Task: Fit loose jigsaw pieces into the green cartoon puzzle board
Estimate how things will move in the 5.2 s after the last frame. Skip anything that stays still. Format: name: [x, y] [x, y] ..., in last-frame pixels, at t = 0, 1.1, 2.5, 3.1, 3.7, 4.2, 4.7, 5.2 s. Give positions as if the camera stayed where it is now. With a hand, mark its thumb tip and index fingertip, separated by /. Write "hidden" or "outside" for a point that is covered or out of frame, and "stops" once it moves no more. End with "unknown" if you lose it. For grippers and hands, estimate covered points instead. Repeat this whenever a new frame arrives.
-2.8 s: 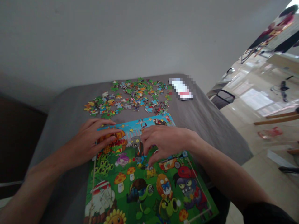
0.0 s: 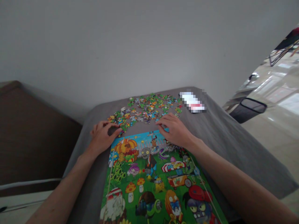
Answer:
left hand: [121, 128]/[118, 127] [138, 163]/[133, 172] [138, 159]/[136, 159] [140, 159]/[137, 157] [140, 162]/[137, 158] [133, 170]/[127, 161] [131, 173]/[127, 161] [133, 174]/[127, 161]
right hand: [159, 125]/[155, 127] [158, 128]/[155, 129] [158, 128]/[155, 130] [158, 128]/[154, 131] [158, 129]/[154, 131] [145, 159]/[140, 155] [141, 170]/[135, 161] [141, 169]/[136, 161]

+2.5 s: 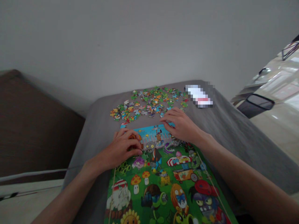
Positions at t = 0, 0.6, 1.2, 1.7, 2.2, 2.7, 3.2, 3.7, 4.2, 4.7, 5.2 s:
light blue and yellow jigsaw piece: hidden hidden hidden hidden hidden hidden hidden hidden hidden [137, 112] [149, 130]
left hand: [143, 152]/[140, 152] [144, 152]/[141, 151] [145, 156]/[141, 151] [137, 163]/[131, 154] [135, 166]/[131, 154] [137, 167]/[131, 155] [137, 167]/[131, 154] [139, 158]/[132, 150] [120, 122]/[122, 121] [138, 115]/[138, 111] [149, 130]/[146, 132]
right hand: [163, 122]/[160, 124] [163, 122]/[159, 124] [163, 122]/[159, 124] [150, 153]/[145, 148] [146, 164]/[140, 154] [146, 163]/[140, 154] [145, 162]/[140, 153] [145, 162]/[139, 155] [165, 118]/[159, 119] [168, 116]/[163, 117] [153, 138]/[148, 128]

